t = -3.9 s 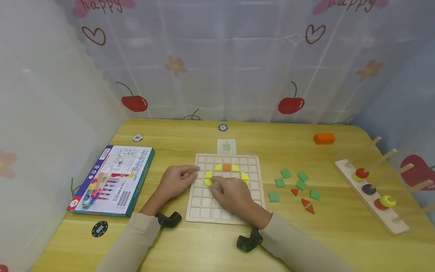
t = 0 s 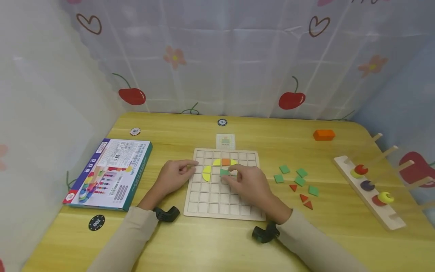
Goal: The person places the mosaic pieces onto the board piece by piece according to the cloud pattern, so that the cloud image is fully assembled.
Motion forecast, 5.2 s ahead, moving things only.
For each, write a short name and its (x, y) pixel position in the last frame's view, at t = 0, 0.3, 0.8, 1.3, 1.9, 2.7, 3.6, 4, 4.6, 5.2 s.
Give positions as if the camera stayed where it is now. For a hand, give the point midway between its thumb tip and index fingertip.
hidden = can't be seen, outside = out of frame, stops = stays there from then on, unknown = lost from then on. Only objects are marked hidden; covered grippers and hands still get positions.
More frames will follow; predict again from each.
green square tile: (224, 173) (215, 169) stops
right hand: (228, 174) (218, 170) (220, 170) (220, 170) (224, 172) (246, 180) (282, 179) (282, 180) (284, 179) (285, 181)

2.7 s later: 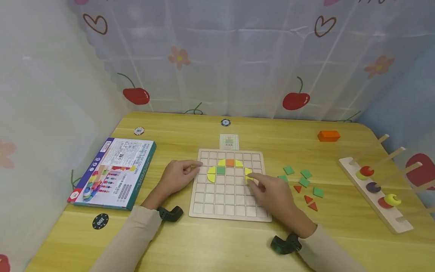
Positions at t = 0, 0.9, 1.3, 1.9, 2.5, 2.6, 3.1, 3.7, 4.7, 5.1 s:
green square tile: (283, 178) (283, 179) (283, 180) (285, 178) (285, 180) (284, 182) (274, 177) (235, 173) (230, 171) (230, 171)
right hand: (250, 180) (286, 180) (286, 180) (288, 180) (289, 182) (289, 183) (278, 179) (240, 174) (234, 171) (252, 171)

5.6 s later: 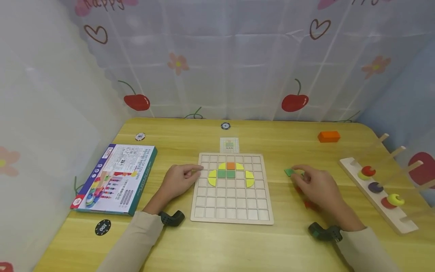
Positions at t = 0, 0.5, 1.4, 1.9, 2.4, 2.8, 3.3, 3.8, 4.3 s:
green square tile: (290, 172) (290, 172) (288, 168) (256, 172) (241, 174) stops
right hand: (293, 172) (292, 172) (289, 168) (258, 172) (243, 175) (243, 175) (246, 174) (265, 179) (312, 182)

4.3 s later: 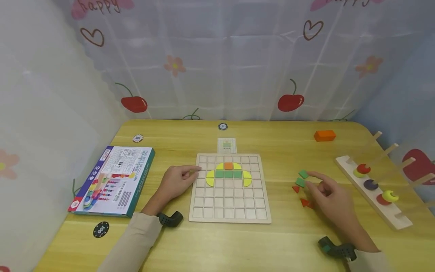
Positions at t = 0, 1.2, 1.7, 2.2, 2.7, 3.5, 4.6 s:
green square tile: hidden (305, 185) (259, 182) (238, 181) stops
right hand: (308, 180) (306, 187) (261, 183) (239, 182) (240, 184) (307, 175) (309, 177)

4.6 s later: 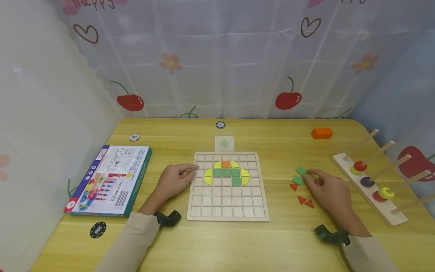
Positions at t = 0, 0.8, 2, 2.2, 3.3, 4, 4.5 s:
green square tile: (301, 172) (301, 169) (231, 177) (227, 180) stops
right hand: (307, 175) (306, 174) (236, 181) (233, 183) (229, 182) (251, 185) (298, 178)

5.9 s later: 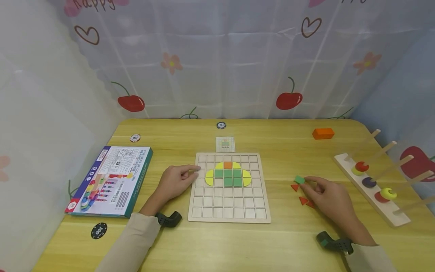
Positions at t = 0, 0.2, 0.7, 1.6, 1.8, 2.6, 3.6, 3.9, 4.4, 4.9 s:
green square tile: (299, 180) (298, 177) (266, 180) (219, 181) stops
red triangle tile: (295, 187) (295, 187) (295, 187) (295, 187) (295, 187) (295, 187) (295, 187) (294, 187) (293, 185) (242, 191)
right hand: (303, 182) (302, 180) (271, 183) (223, 182) (222, 182) (223, 183) (302, 188) (296, 189) (294, 187) (245, 193)

